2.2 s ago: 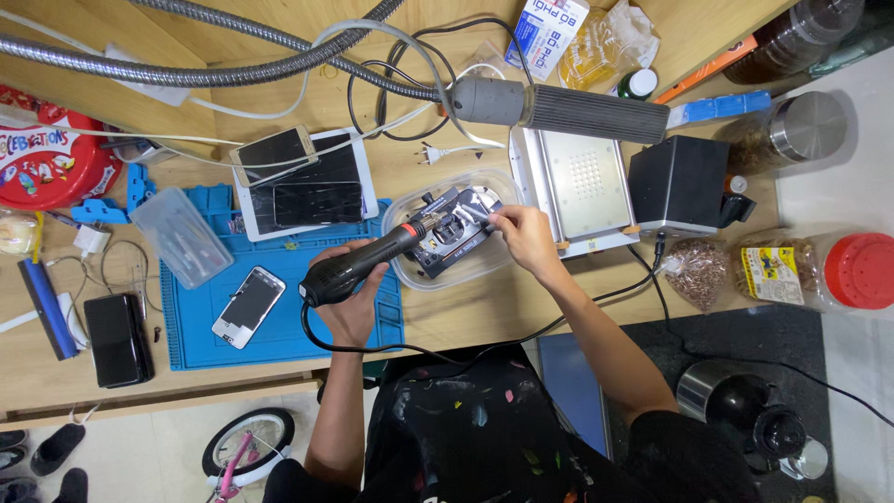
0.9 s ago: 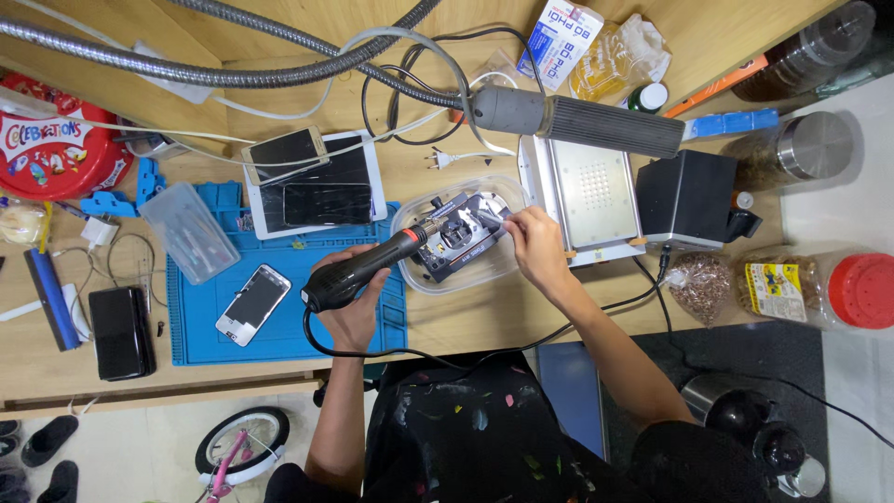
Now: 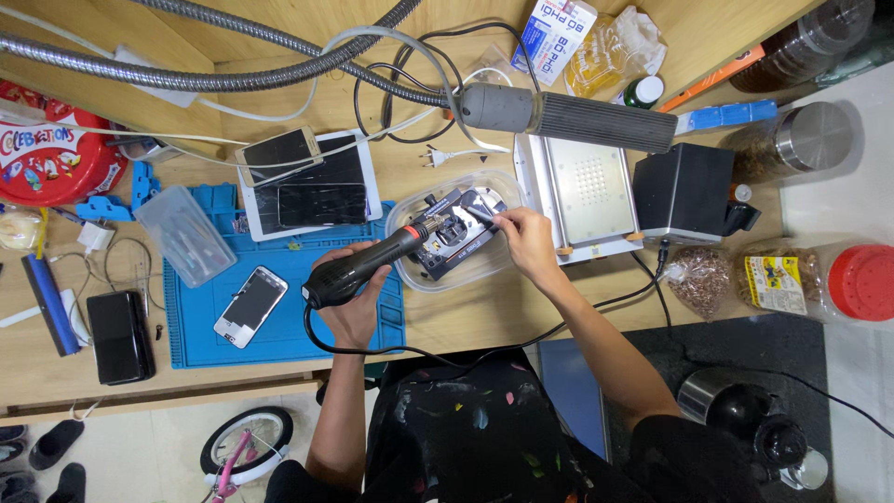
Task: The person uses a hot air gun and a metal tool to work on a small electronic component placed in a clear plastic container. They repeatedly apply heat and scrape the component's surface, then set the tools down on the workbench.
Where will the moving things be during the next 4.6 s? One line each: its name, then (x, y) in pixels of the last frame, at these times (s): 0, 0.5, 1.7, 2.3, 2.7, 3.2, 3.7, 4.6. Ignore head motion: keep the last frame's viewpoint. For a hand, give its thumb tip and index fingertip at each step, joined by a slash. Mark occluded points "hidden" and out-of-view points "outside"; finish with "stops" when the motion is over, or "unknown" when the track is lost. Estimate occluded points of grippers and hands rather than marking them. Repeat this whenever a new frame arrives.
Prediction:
thin metal scraping tool: (486, 217) (487, 211) (481, 204) (476, 194) (475, 175) (486, 205) stops
left hand: (389, 267)/(354, 250) (393, 261)/(355, 245) (399, 255)/(361, 237) (396, 252)/(356, 235) (394, 252)/(355, 237) (395, 252)/(356, 235) (396, 254)/(358, 236) (377, 266)/(335, 253)
right hand: (497, 218)/(498, 217) (492, 217)/(493, 215) (487, 205)/(489, 207) (480, 193)/(483, 194) (487, 180)/(484, 179) (493, 212)/(495, 211) stops

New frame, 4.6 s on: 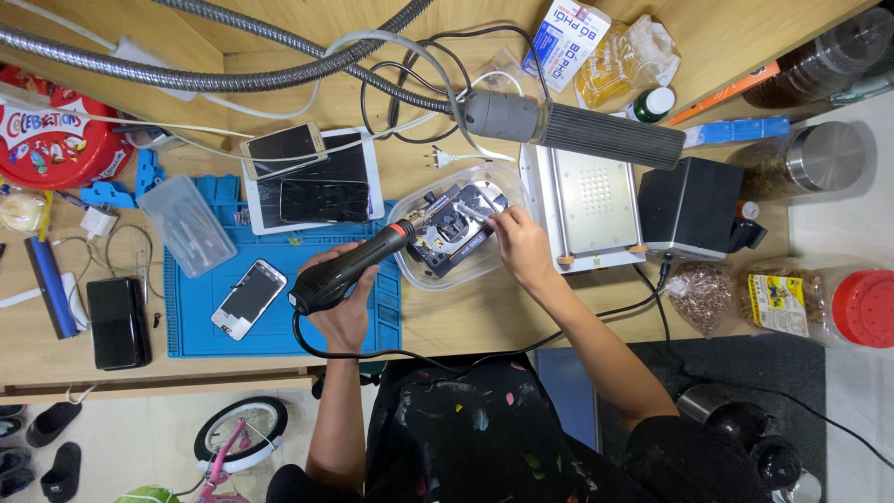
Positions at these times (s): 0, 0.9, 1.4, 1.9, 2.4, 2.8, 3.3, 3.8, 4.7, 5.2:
black hot air gun: (351, 267) (352, 267) (368, 259) (364, 262) (362, 262) (360, 261) (360, 263) (368, 257) (386, 258) (382, 257)
thin metal scraping tool: (485, 215) (492, 209) (485, 230) (496, 211) (481, 219) (487, 211) (484, 219) (476, 232) (507, 218) (504, 215)
left hand: (378, 267)/(337, 252) (381, 265)/(342, 251) (396, 262)/(357, 243) (395, 264)/(358, 243) (392, 262)/(356, 244) (390, 263)/(352, 245) (390, 264)/(352, 246) (396, 260)/(357, 242) (412, 264)/(376, 241) (409, 263)/(373, 241)
right hand: (493, 220)/(495, 217) (499, 216)/(500, 215) (484, 235)/(487, 233) (502, 215)/(502, 215) (487, 225)/(489, 222) (494, 217)/(498, 215) (487, 226)/(491, 224) (474, 236)/(480, 240) (508, 224)/(512, 225) (505, 223)/(509, 224)

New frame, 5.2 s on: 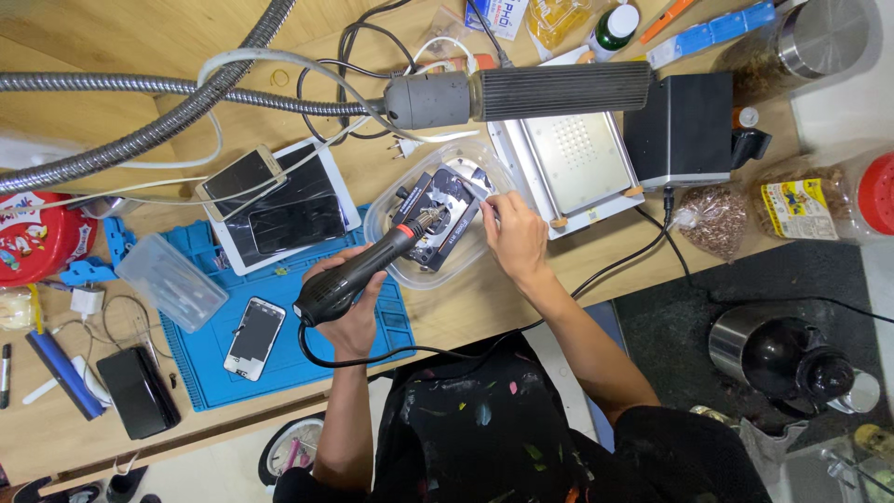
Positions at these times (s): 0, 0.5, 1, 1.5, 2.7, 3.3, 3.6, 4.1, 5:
black hot air gun: (356, 274) (351, 275) (358, 271) (368, 261) (370, 253) stops
thin metal scraping tool: (479, 197) (486, 191) (488, 227) (485, 222) (485, 216) (486, 218) (480, 217) stops
left hand: (386, 273)/(343, 260) (380, 273)/(337, 261) (387, 269)/(345, 255) (398, 262)/(355, 245) (397, 255)/(356, 238) (396, 254)/(355, 238) (399, 250)/(359, 233) stops
right hand: (481, 205)/(487, 205) (486, 199)/(492, 198) (496, 235)/(499, 228) (490, 234)/(493, 226) (490, 230)/(493, 220) (492, 228)/(495, 222) (488, 228)/(491, 223) stops

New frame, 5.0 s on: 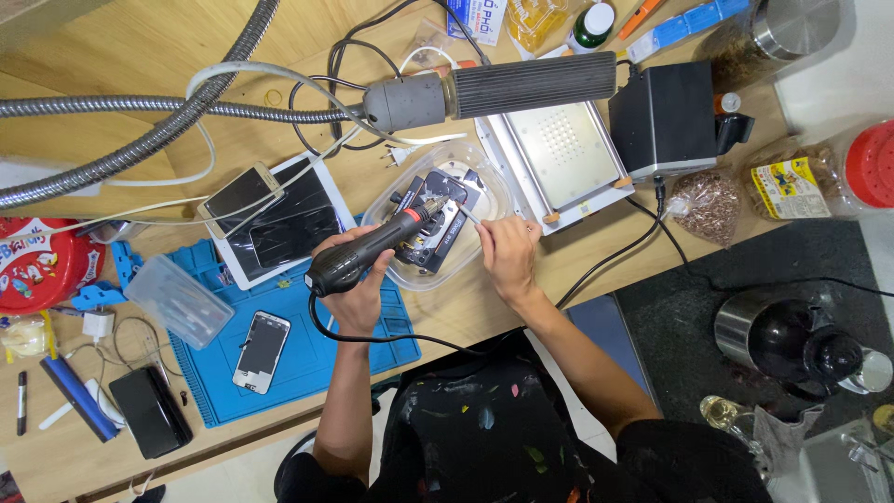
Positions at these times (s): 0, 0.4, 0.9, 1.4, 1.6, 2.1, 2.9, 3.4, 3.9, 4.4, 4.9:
right hand: (477, 229)/(481, 226) (480, 224)/(484, 224) (481, 227)/(483, 224) (492, 214)/(493, 213) (493, 212)/(493, 210) (478, 224)/(481, 224) (483, 217)/(486, 214) (487, 214)/(490, 211) (490, 209)/(492, 205) (483, 220)/(487, 216) (476, 225)/(481, 220)

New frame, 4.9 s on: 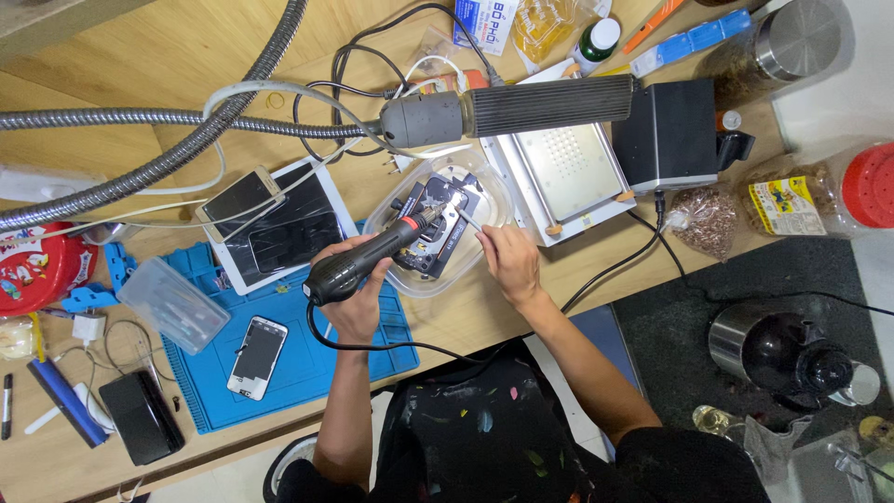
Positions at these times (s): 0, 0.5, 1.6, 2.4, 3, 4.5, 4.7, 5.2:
black hot air gun: (363, 258) (358, 259) (351, 260) (350, 266) (351, 265) (351, 263) (350, 264) (345, 275)
thin metal scraping tool: (472, 225) (475, 217) (471, 221) (471, 219) (478, 217) (475, 212) (476, 207) (478, 200)
left hand: (391, 259)/(353, 245) (388, 259)/(348, 245) (378, 256)/(337, 246) (378, 264)/(337, 254) (379, 264)/(339, 253) (379, 260)/(339, 250) (378, 260)/(338, 249) (372, 269)/(332, 261)
right hand: (479, 232)/(484, 227) (483, 223)/(485, 219) (478, 227)/(483, 225) (475, 229)/(482, 224) (484, 221)/(486, 224) (481, 219)/(485, 215) (482, 212)/(485, 205) (493, 205)/(494, 198)

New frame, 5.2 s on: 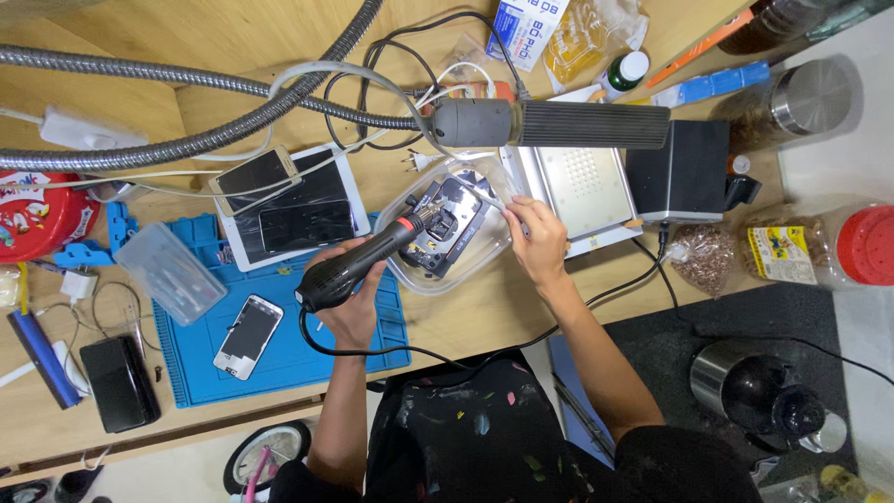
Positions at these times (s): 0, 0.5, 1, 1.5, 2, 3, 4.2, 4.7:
black hot air gun: (358, 264) (336, 300) (399, 310) (418, 313) (415, 312) (415, 314) stops
thin metal scraping tool: (493, 204) (489, 292) (545, 271) (548, 211) (529, 210) (528, 225) (529, 236) (525, 245)
clear plastic container: (446, 226) (459, 247) (463, 254) stops
black repair clamp with phone part: (446, 228) (456, 244) (464, 247) stops
left hand: (384, 261)/(346, 249) (366, 297)/(321, 288) (429, 312)/(388, 293) (448, 313)/(408, 296) (443, 311)/(403, 297) (442, 319)/(409, 298) stops
right hand: (506, 211)/(508, 204) (496, 297)/(500, 291) (545, 272)/(547, 267) (547, 210)/(551, 188) (526, 209)/(530, 175) (538, 202)/(537, 206) (539, 215)/(542, 221) (536, 224)/(539, 229)

